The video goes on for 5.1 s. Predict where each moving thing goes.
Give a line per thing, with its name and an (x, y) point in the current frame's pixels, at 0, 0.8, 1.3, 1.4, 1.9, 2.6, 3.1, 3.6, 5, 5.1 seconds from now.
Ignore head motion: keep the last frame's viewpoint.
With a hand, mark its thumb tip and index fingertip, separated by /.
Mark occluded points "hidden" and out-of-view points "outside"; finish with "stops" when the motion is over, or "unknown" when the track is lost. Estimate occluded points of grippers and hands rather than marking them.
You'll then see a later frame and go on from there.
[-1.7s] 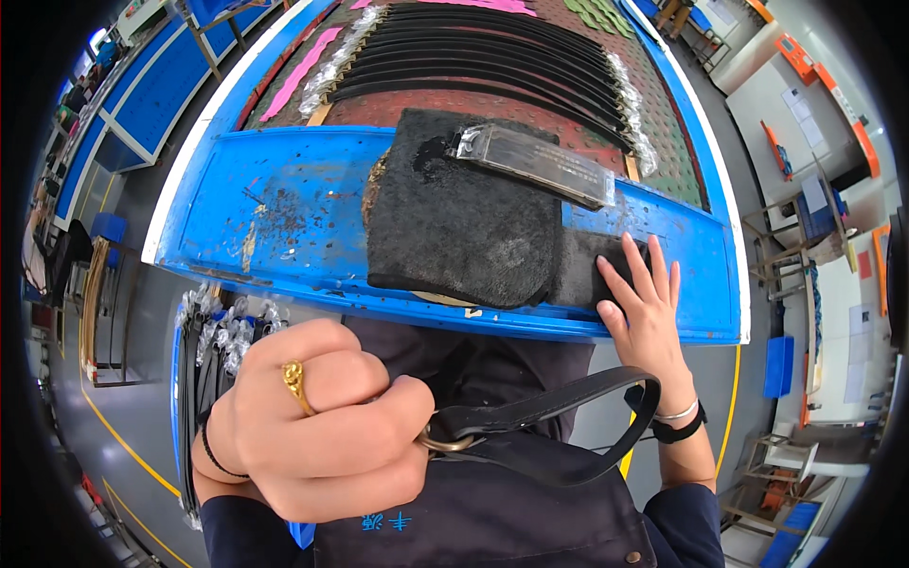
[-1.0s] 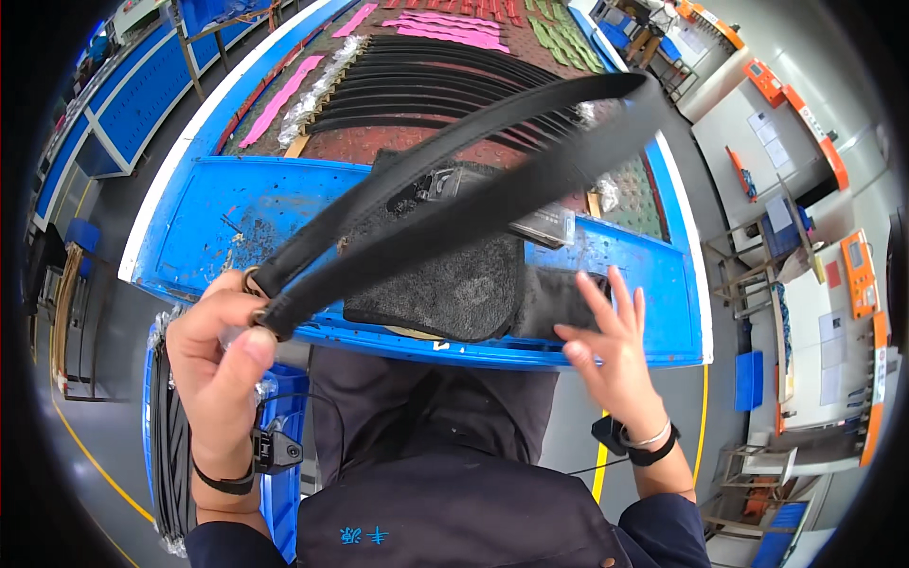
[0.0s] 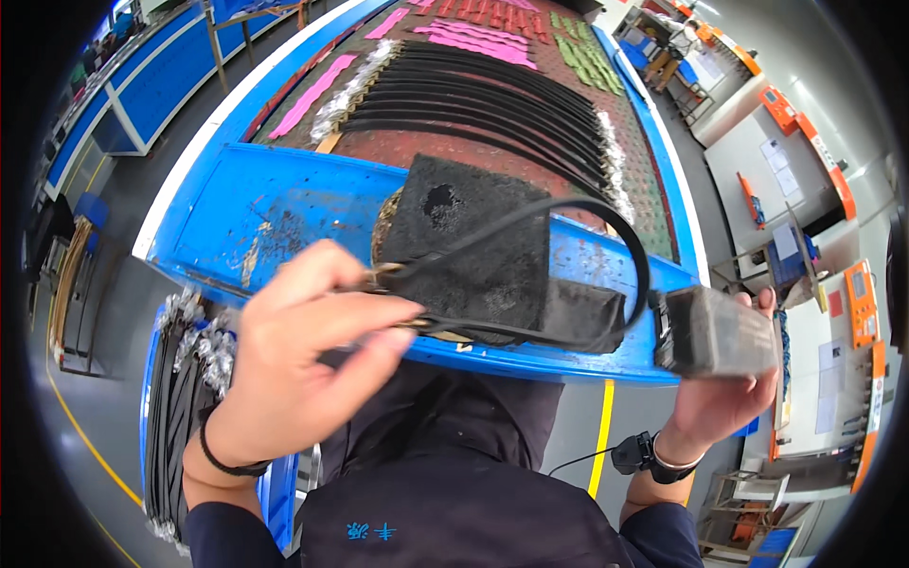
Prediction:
black leather strap with metal clasps: (635, 248) (628, 297) (646, 287) (649, 285) (655, 288) (610, 236) (627, 243) outside (670, 145) (673, 147)
clear plastic edge-paint applicator box: (714, 334) (626, 373) (641, 369) (635, 371) (655, 377) (615, 362) (640, 359) (599, 208) (532, 224) (532, 224)
left hand: (394, 340)/(405, 309) (455, 389)/(476, 369) (455, 397)/(482, 373) (454, 402)/(483, 375) (449, 403)/(484, 373) (398, 383)/(403, 363) (405, 393)/(411, 374) (233, 280)/(242, 280) (452, 395)/(463, 391) (463, 392)/(462, 400)
right hand: (778, 368)/(764, 293) (707, 405)/(717, 303) (728, 394)/(724, 300) (718, 395)/(715, 300) (734, 396)/(730, 315) (723, 389)/(719, 283) (741, 372)/(725, 283) (659, 240)/(653, 210) (515, 460)/(513, 418) (515, 456)/(514, 407)

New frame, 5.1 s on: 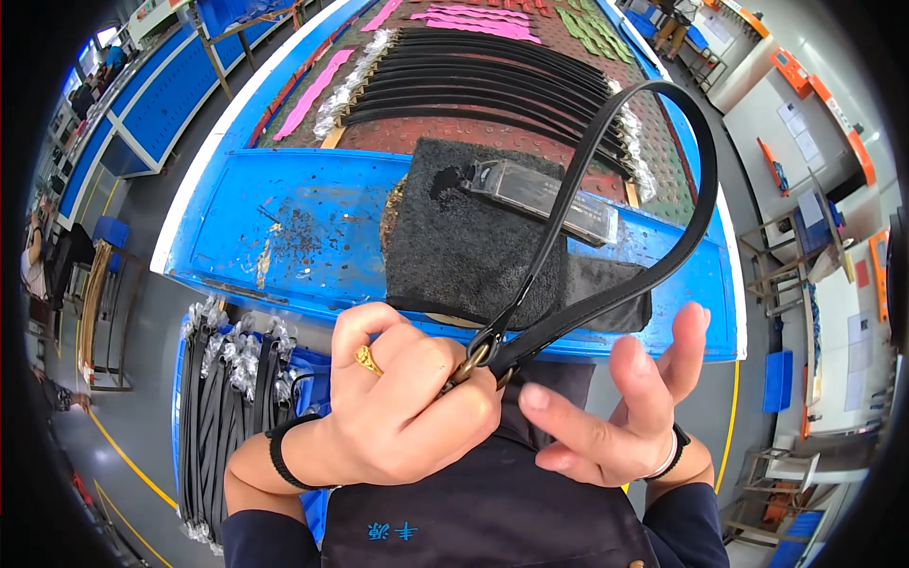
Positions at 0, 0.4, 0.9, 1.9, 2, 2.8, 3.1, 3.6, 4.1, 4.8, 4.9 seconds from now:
black leather strap with metal clasps: (685, 104) (677, 119) (662, 196) (663, 170) (680, 193) (692, 206) (684, 162) (682, 195) (682, 206) outside outside
left hand: (476, 382)/(472, 392) (462, 376)/(468, 375) (457, 385)/(428, 378) (459, 404)/(463, 394) (466, 409)/(475, 400) (468, 425)/(469, 417) (458, 406)/(451, 398) (466, 401)/(463, 397) (476, 416)/(480, 411) (364, 292)/(389, 297) (353, 278)/(383, 283)
right hand: (535, 447)/(528, 398) (585, 460)/(590, 401) (645, 379)/(637, 347) (645, 389)/(639, 358) (637, 424)/(627, 375) (623, 434)/(610, 362) (610, 348)/(613, 317) (658, 458)/(643, 388) (604, 445)/(581, 364) (604, 346)/(612, 312) (609, 343)/(621, 310)

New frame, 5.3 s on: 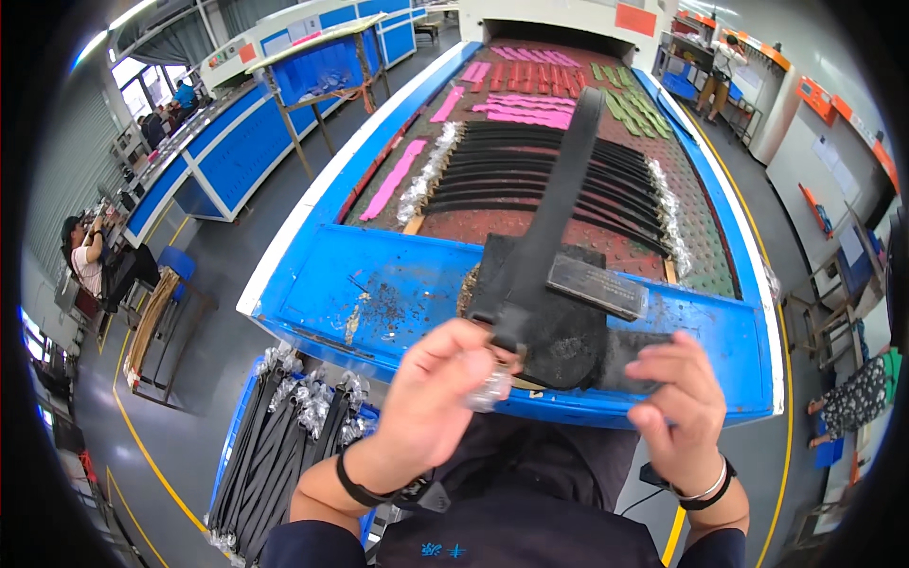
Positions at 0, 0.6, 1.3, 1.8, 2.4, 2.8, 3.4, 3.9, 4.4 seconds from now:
black leather strap with metal clasps: (592, 95) (491, 0) (596, 140) (539, 205) (550, 220) stops
left hand: (476, 357)/(488, 356) (563, 359)/(578, 344) (418, 184)/(426, 190) (398, 218)/(394, 214) (408, 224)/(408, 223) (401, 223)/(397, 220) stops
right hand: (620, 415)/(643, 402) (645, 351)/(667, 367) (733, 276)/(739, 278) (706, 275)/(710, 274) (689, 276)/(692, 278) (683, 274)/(683, 272) (680, 272)/(680, 270) (677, 270)/(680, 257) (679, 274)/(680, 257)

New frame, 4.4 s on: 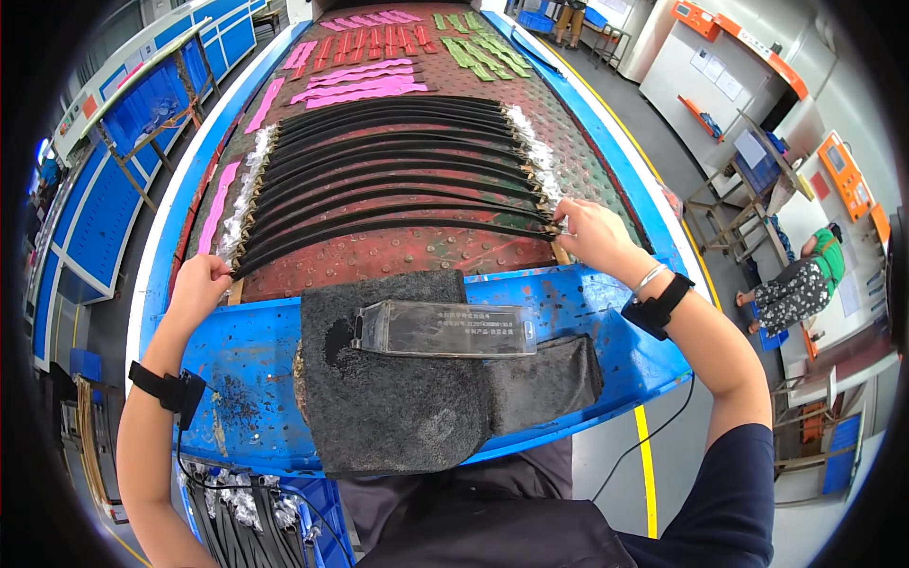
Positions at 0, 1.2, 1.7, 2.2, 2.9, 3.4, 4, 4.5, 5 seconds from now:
black leather strap with metal clasps: (393, 223) (375, 225) (380, 225) (392, 224) (392, 221) (392, 220) (393, 220) (392, 222) (385, 222)

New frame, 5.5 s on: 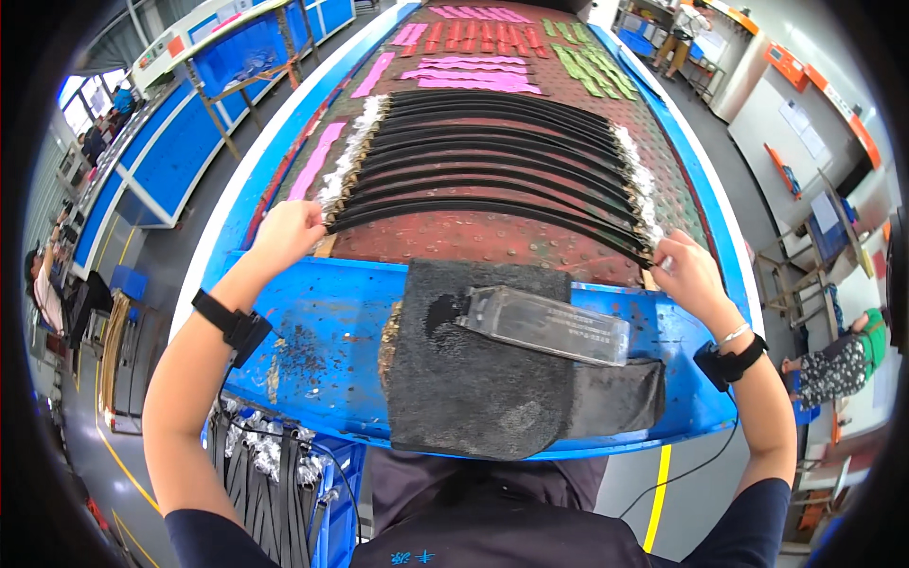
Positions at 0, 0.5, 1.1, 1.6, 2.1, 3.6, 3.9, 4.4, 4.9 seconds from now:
left hand: (315, 230)/(311, 229) (316, 230)/(311, 229) (318, 228)/(313, 228) (323, 225)/(321, 227) (320, 227)/(313, 229) (230, 381)/(226, 360) (251, 391)/(246, 373) (255, 405)/(241, 381) (241, 414)/(233, 388)
right hand: (661, 268)/(664, 263) (652, 266)/(656, 261) (655, 267)/(658, 265) (659, 268)/(663, 266) (655, 267)/(657, 260) (708, 317)/(712, 285) (719, 388)/(727, 373) (709, 405)/(718, 394) (711, 403)/(719, 392)

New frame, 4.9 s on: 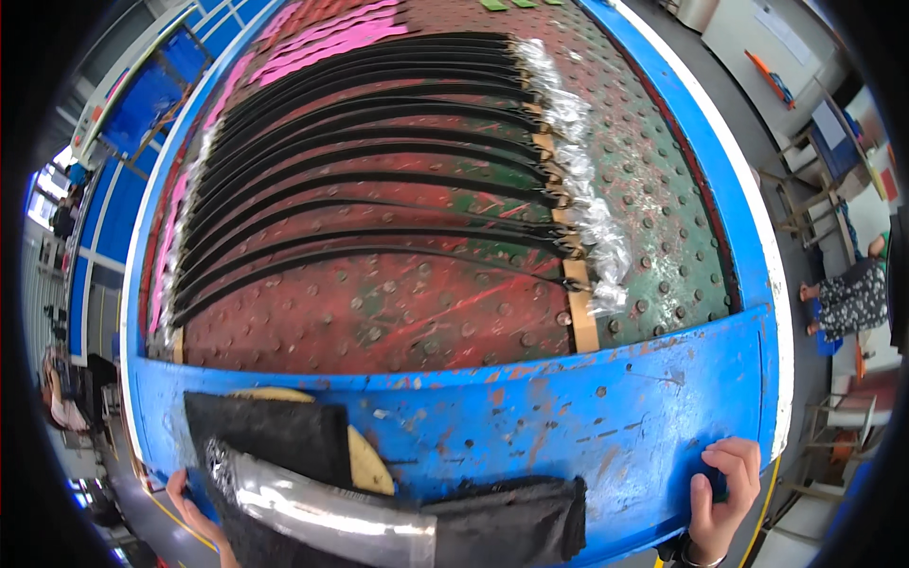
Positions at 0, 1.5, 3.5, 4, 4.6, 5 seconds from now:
clear plastic edge-paint applicator box: (324, 517) (324, 517) (324, 517) (324, 517) (379, 425) outside
left hand: (186, 502)/(179, 475) outside outside outside outside outside
right hand: (695, 481)/(710, 463) outside outside outside (477, 492)/(471, 422) unknown

